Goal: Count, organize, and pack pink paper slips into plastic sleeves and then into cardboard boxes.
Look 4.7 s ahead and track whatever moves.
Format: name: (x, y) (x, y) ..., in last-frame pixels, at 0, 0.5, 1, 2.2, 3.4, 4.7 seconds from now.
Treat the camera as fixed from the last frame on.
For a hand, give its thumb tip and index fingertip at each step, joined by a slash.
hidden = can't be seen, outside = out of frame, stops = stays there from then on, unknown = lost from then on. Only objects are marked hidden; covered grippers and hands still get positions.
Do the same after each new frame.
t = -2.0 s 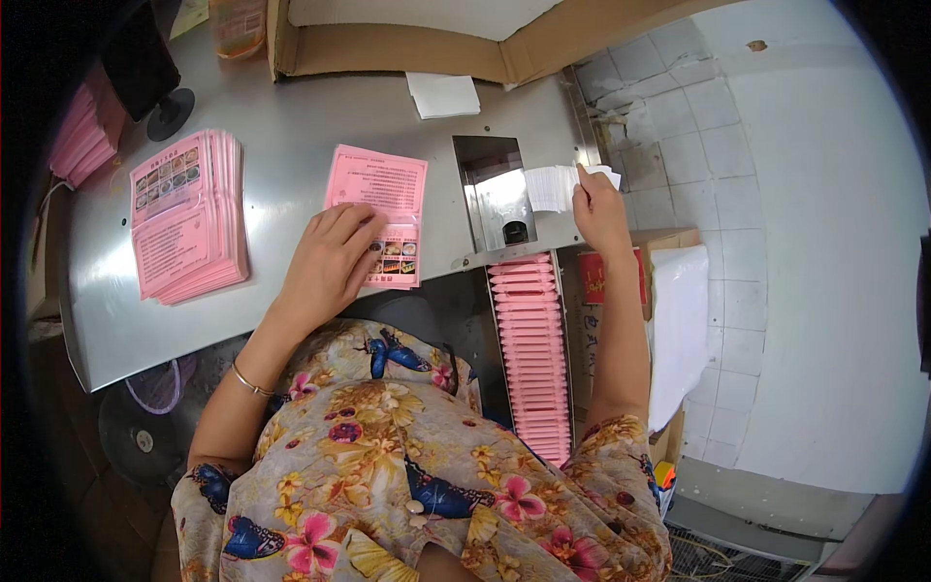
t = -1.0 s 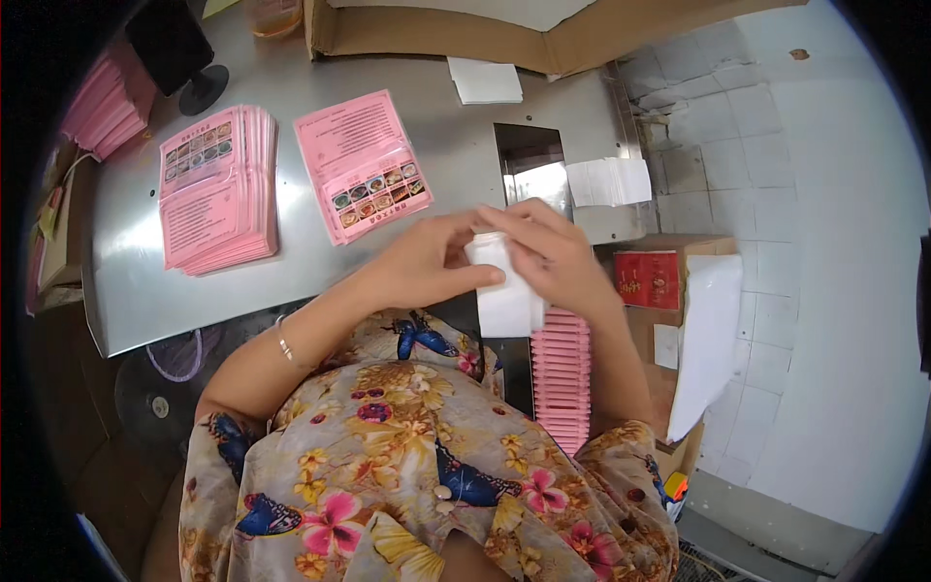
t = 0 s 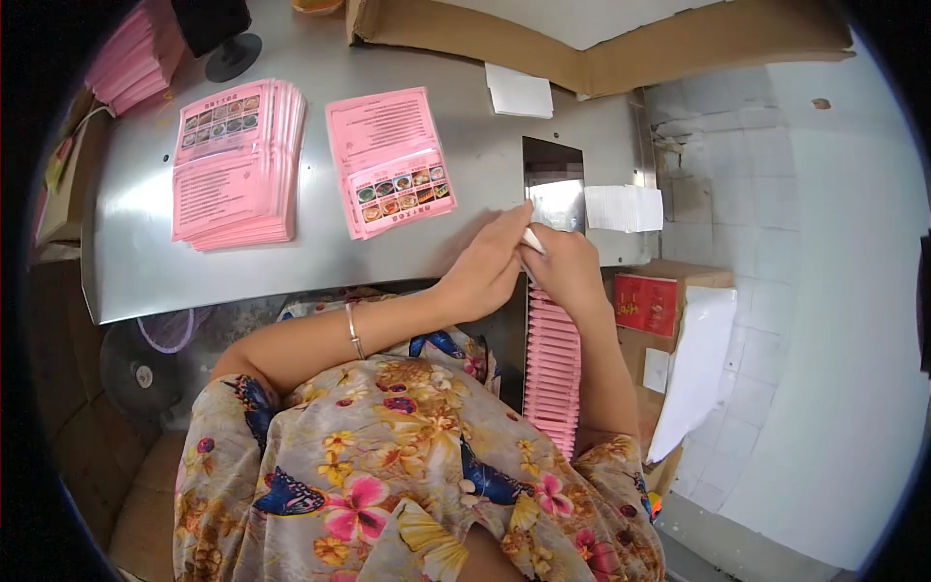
thin stack of pink printed sleeves: (390, 162) (390, 157) (445, 227) (440, 206) (440, 206) (443, 195)
white tissue bundle: (532, 239) (508, 245) (491, 257) hidden hidden hidden
left hand: (509, 249)/(527, 199) (393, 183)/(406, 160) (418, 260)/(441, 215) (417, 280)/(439, 253) (408, 242)/(429, 207) (440, 217)/(438, 183)
right hand: (520, 247)/(525, 236) (503, 247)/(504, 214) (496, 251)/(501, 227) (553, 235)/(549, 218) (633, 208)/(648, 193) (556, 210)/(559, 190)

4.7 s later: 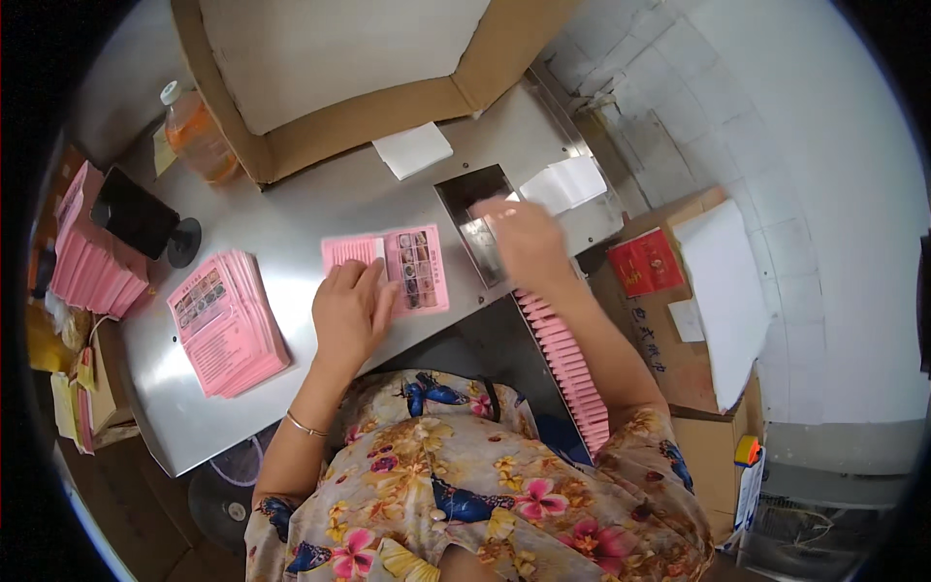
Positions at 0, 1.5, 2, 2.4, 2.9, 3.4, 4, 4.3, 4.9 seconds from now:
thin stack of pink printed sleeves: (386, 274) (388, 300) (414, 281) (428, 248) hidden hidden hidden hidden hidden
thin stack of pink printed sleeves: hidden hidden hidden hidden hidden hidden hidden (227, 310) (372, 278)
white tissue bundle: hidden (457, 264) (427, 297) hidden hidden hidden hidden hidden hidden
white tissue bundle: hidden hidden hidden hidden hidden (539, 195) (548, 202) (468, 268) (390, 331)
left hand: (396, 292)/(381, 264) (374, 336)/(366, 298) (411, 323)/(405, 275) (427, 310)/(416, 254) (411, 309)/(410, 278) (411, 308)/(415, 282) (214, 328)/(211, 311) (251, 307)/(248, 302) (364, 331)/(373, 285)
right hand: (488, 232)/(481, 214) (453, 276)/(451, 256) (444, 309)/(421, 287) (430, 259)/(423, 249) (542, 212)/(540, 188) (553, 197)/(550, 188) (551, 219)/(560, 176) (467, 277)/(471, 249) (409, 319)/(399, 302)

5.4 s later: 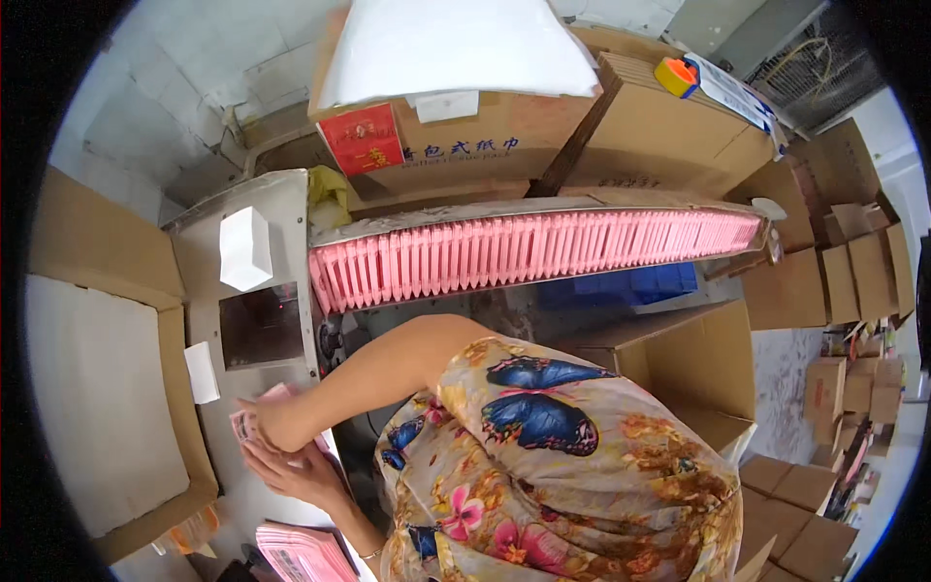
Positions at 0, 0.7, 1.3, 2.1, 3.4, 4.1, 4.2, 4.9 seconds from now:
thick stack of pink printed sleeves: (305, 557) (305, 557) (305, 557) (330, 576) outside stops
thin stack of pink printed sleeves: (282, 432) (312, 433) (293, 463) hidden hidden hidden hidden hidden
large clear plastic bag: hidden hidden hidden hidden (441, 51) (227, 408) (239, 438) (268, 463)
left hand: (296, 434)/(247, 438) (379, 475)/(307, 438) (328, 509)/(293, 507) outside (345, 452)/(327, 438) (351, 489)/(308, 489) (337, 497)/(296, 497) (357, 510)/(313, 519)
right hand: (287, 433)/(282, 430) (347, 368)/(326, 382) (332, 382)/(319, 400) (345, 559)/(311, 556) (413, 27)/(420, 35) (298, 485)/(291, 483) (329, 486)/(322, 488) (284, 422)/(263, 443)

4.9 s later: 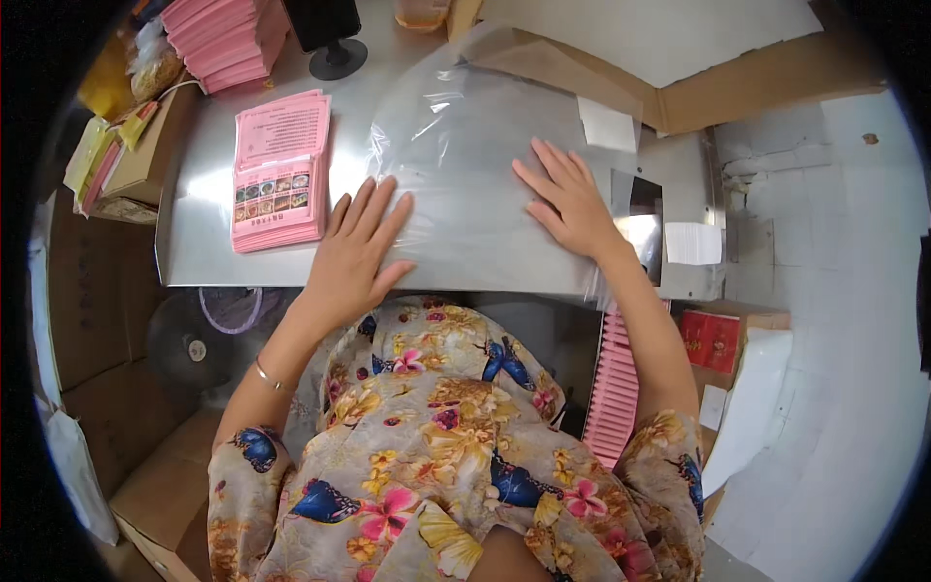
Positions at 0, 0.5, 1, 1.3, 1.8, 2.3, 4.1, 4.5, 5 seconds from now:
large clear plastic bag: (502, 167) (507, 173) (518, 173) (519, 174) (540, 188) (526, 195) (532, 79) (514, 141) (515, 148)
left hand: (405, 261)/(411, 198) (426, 235)/(414, 234) (419, 251)/(412, 248) (393, 251)/(397, 244) (425, 233)/(432, 224) (356, 218)/(357, 205) (306, 102)/(319, 80) (343, 116)/(359, 103) (531, 252)/(552, 214)
right hand: (535, 205)/(519, 165) (539, 204)/(528, 170) (519, 248)/(508, 222) (515, 250)/(505, 225) (456, 255)/(449, 214) (637, 289)/(635, 260) (722, 220)/(708, 196) (592, 230)/(594, 201) (588, 193)/(588, 181)

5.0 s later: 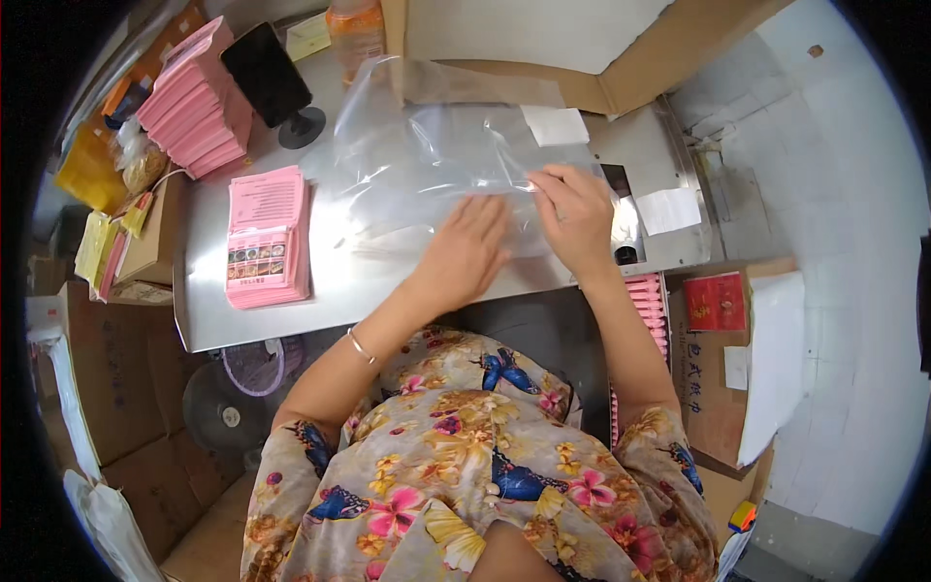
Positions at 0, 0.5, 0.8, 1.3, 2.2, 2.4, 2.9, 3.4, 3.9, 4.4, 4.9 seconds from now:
large clear plastic bag: (463, 167) (456, 183) (469, 173) (449, 159) (449, 171) (444, 164) (479, 176) stops
left hand: (502, 257)/(511, 217) (450, 220)/(448, 171) (308, 187)/(285, 161) (379, 254)/(372, 215) (362, 229)/(349, 180) (357, 225)/(341, 173) (402, 314)/(423, 304) (559, 383)/(578, 386) (566, 456)/(585, 466) (566, 466)/(581, 475) (571, 478)/(597, 477)
right hand: (538, 189)/(535, 177) (507, 248)/(493, 225) (608, 191)/(649, 161) (536, 238)/(539, 203) (583, 210)/(581, 172) (581, 192)/(585, 156) (551, 275)/(550, 249) (618, 484)/(638, 485) (618, 488)/(635, 513) (613, 488)/(631, 493) (613, 491)/(632, 486)

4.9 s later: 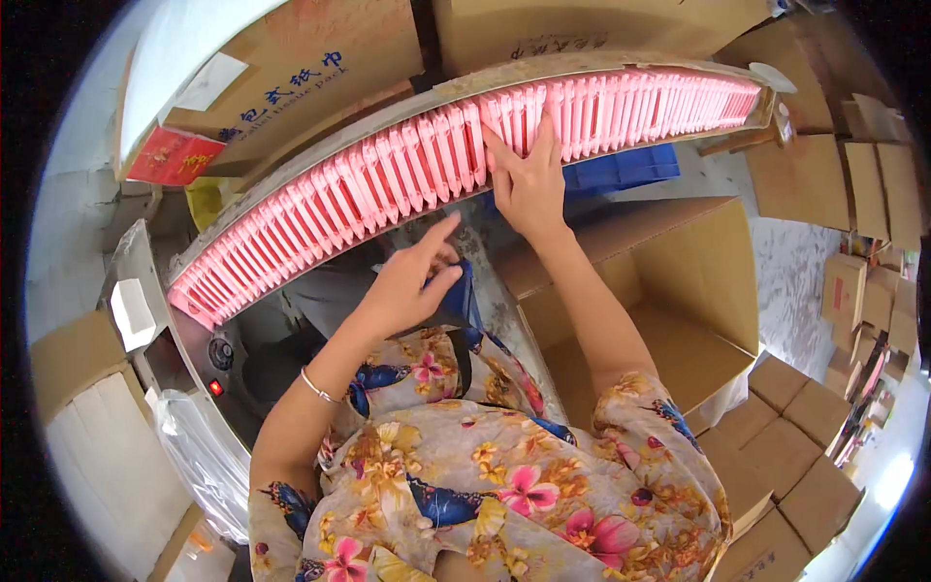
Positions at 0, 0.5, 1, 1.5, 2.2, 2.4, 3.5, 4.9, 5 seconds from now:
left hand: (453, 274)/(457, 218) (459, 213)/(418, 148) (461, 212)/(418, 151) (454, 215)/(409, 158) (463, 243)/(424, 187) (466, 241)/(429, 186) (407, 228)/(388, 204) (304, 230)/(282, 219) (301, 232)/(281, 220)
right hand: (501, 159)/(487, 128) (494, 158)/(486, 130) (494, 158)/(486, 129) (497, 156)/(490, 129) (485, 165)/(489, 128) (450, 184)/(487, 123) (453, 168)/(505, 112) (466, 160)/(514, 105) (470, 159)/(520, 106)

